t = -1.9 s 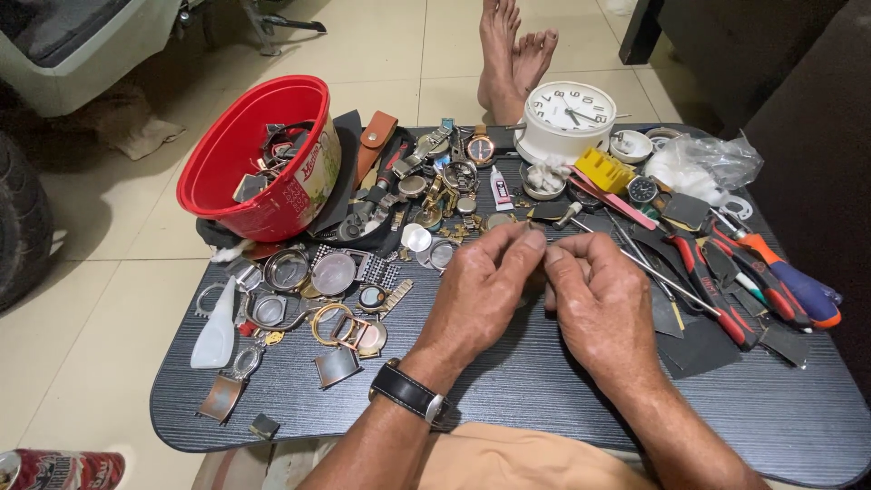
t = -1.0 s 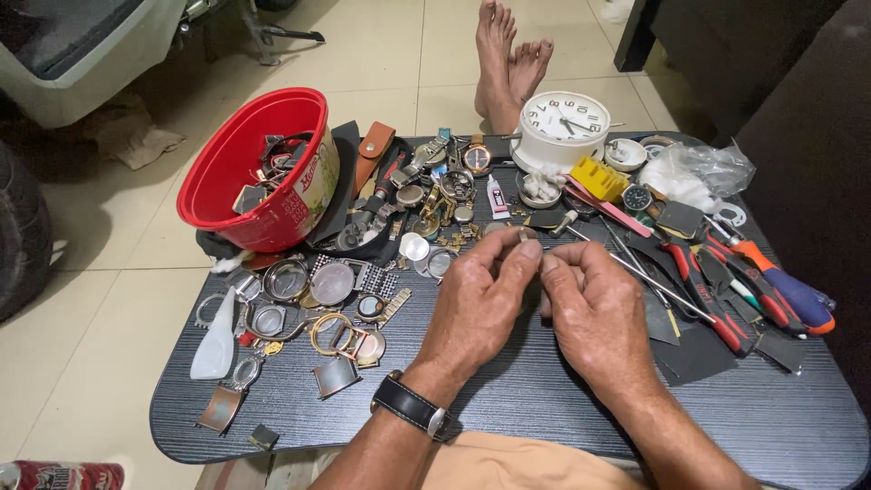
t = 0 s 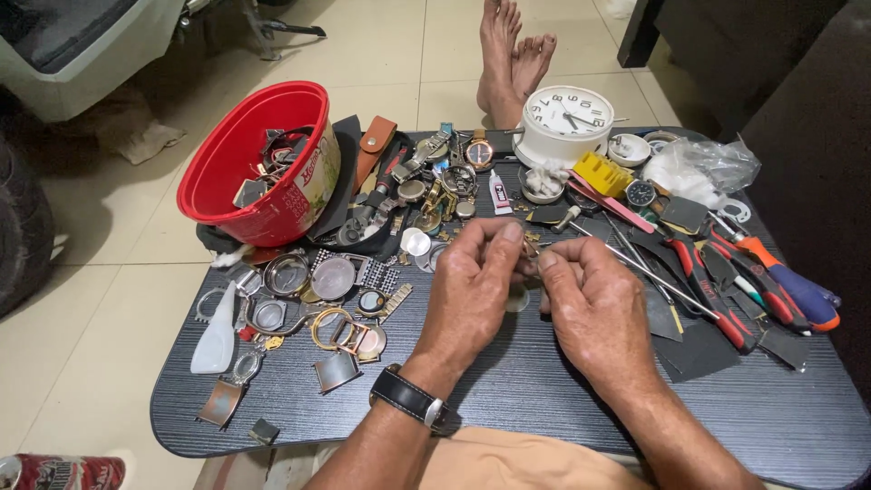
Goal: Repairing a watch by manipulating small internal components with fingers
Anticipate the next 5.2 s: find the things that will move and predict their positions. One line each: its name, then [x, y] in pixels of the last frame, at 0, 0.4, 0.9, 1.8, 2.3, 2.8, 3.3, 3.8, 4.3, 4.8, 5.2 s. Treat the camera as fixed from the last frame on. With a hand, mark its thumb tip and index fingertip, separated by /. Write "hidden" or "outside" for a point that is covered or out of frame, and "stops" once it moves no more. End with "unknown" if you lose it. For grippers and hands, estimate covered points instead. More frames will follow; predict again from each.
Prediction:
small rose-gold watch case: [527, 249] [525, 250] [526, 253] [540, 246] [518, 235] [519, 235] [514, 231] [512, 237] [519, 241] [527, 240] [529, 239]
thin metal pin tool: [535, 249] [534, 249] [533, 254] [537, 251] [540, 250] [541, 250] [542, 246] [533, 266] [528, 267] [531, 264] [534, 262]
left hand: [512, 229]/[522, 231] [510, 228]/[523, 236] [510, 229]/[528, 245] [551, 256]/[535, 239] [528, 235]/[521, 229] [529, 241]/[523, 230] [528, 244]/[516, 216] [508, 241]/[512, 213] [503, 243]/[519, 217] [511, 246]/[528, 223] [514, 248]/[531, 222]
right hand: [548, 257]/[542, 263] [549, 261]/[539, 268] [546, 262]/[538, 264] [554, 262]/[542, 260] [551, 258]/[545, 260] [550, 263]/[541, 264] [561, 256]/[554, 251] [548, 274]/[542, 266] [540, 279]/[533, 271] [546, 277]/[540, 270] [548, 275]/[543, 270]

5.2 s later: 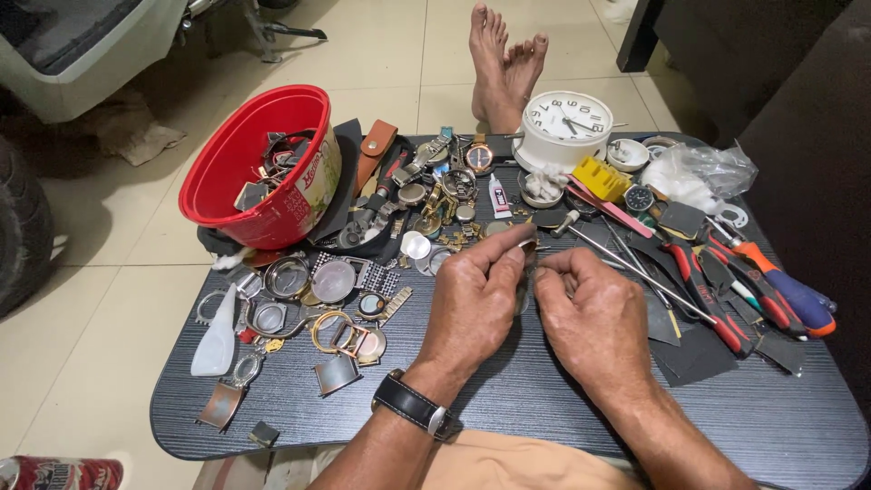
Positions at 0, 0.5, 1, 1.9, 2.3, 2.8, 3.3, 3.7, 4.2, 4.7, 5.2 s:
left hand: [511, 254]/[528, 228] [503, 249]/[516, 222] [505, 250]/[516, 224] [512, 252]/[524, 224] [513, 254]/[522, 224] [527, 271]/[525, 235] [523, 259]/[529, 244] [521, 258]/[536, 230] [512, 251]/[532, 227] [524, 256]/[522, 226] [526, 254]/[513, 230]
right hand: [546, 281]/[541, 275] [545, 280]/[540, 272] [542, 284]/[535, 276] [550, 280]/[543, 275] [553, 278]/[545, 273] [542, 279]/[537, 272] [540, 276]/[530, 267] [538, 271]/[532, 262] [533, 272]/[527, 264] [545, 267]/[537, 263] [550, 265]/[542, 261]

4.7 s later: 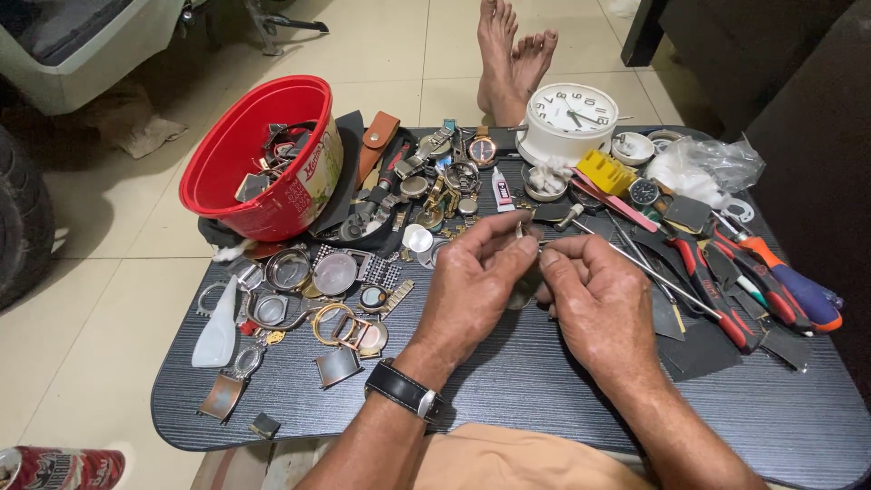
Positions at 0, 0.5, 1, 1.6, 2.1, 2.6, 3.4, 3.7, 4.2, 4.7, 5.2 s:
small rose-gold watch case: [520, 230] [520, 229] [518, 228] [523, 230] [529, 241] [520, 232] [515, 231] [517, 231] [528, 231] stops
left hand: [529, 245]/[527, 216] [531, 244]/[517, 220] [528, 239]/[519, 224] [533, 244]/[525, 225] [515, 229]/[522, 223] [538, 240]/[523, 220] [531, 239]/[513, 213] [534, 251]/[514, 210] [543, 252]/[526, 213] [551, 258]/[536, 225] [543, 253]/[530, 215]

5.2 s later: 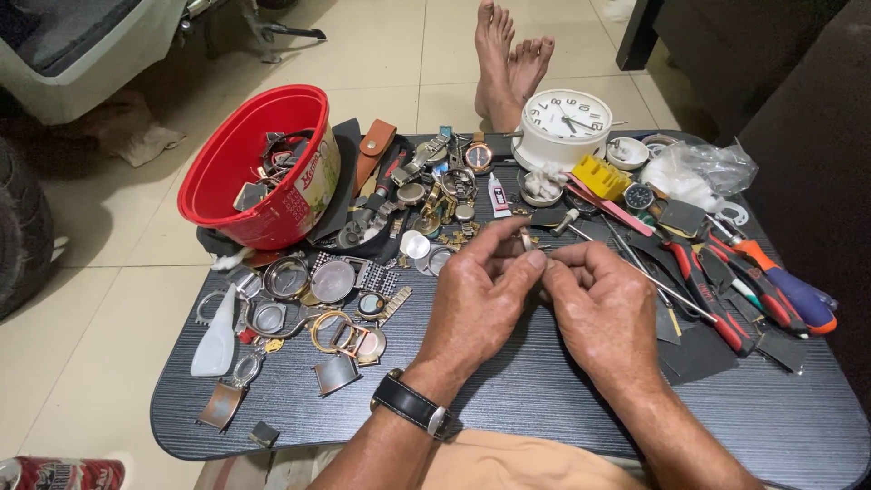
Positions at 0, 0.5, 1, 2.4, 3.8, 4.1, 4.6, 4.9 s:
left hand: [538, 259]/[526, 221] [536, 257]/[523, 225] [538, 254]/[522, 227] [534, 254]/[522, 224] [535, 254]/[527, 237] [529, 247]/[528, 239] [532, 254]/[529, 236] [538, 260]/[531, 224]

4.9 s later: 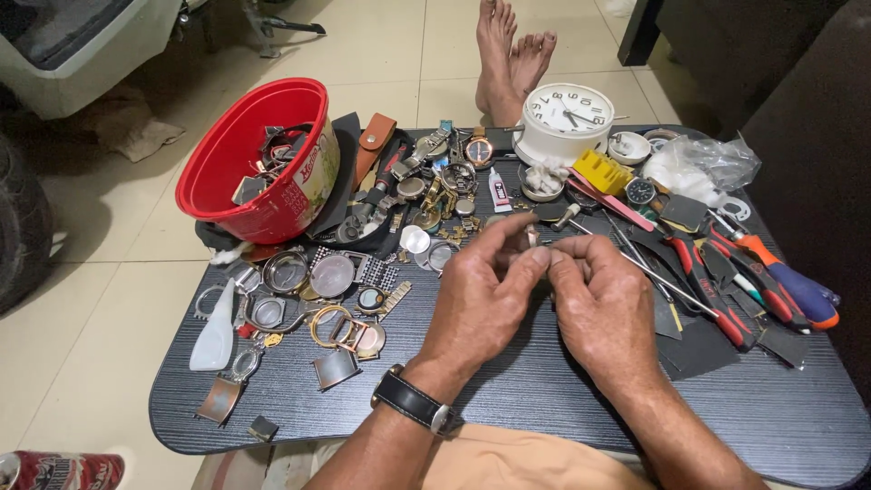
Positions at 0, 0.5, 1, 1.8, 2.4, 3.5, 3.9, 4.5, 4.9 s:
small rose-gold watch case: [531, 237] [530, 238] [532, 239] [516, 230] [523, 239] [512, 235] [516, 238] [526, 241] [524, 237]
left hand: [541, 256]/[535, 220] [542, 250]/[534, 221] [545, 249]/[534, 226] [522, 240]/[510, 215] [534, 257]/[527, 217] [523, 245]/[516, 214] [521, 249]/[514, 219] [540, 259]/[532, 224] [537, 253]/[529, 224]

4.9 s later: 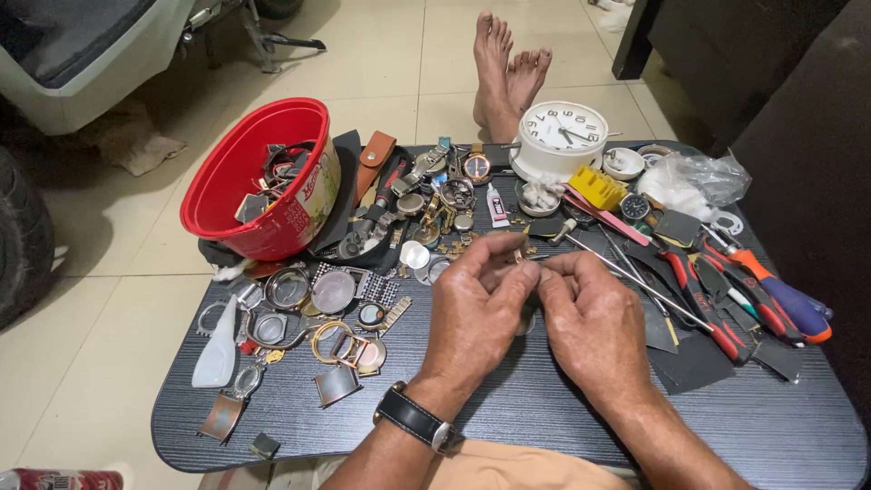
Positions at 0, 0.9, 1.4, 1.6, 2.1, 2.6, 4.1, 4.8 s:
small rose-gold watch case: [519, 256] [524, 253] [512, 249] [508, 241] [517, 255] [510, 250] [516, 263] [517, 264]
left hand: [531, 272]/[523, 243] [530, 275]/[527, 247] [526, 276]/[515, 224] [519, 264]/[508, 224] [507, 254]/[521, 245] [518, 261]/[502, 233] [504, 253]/[513, 246] [504, 252]/[514, 251]

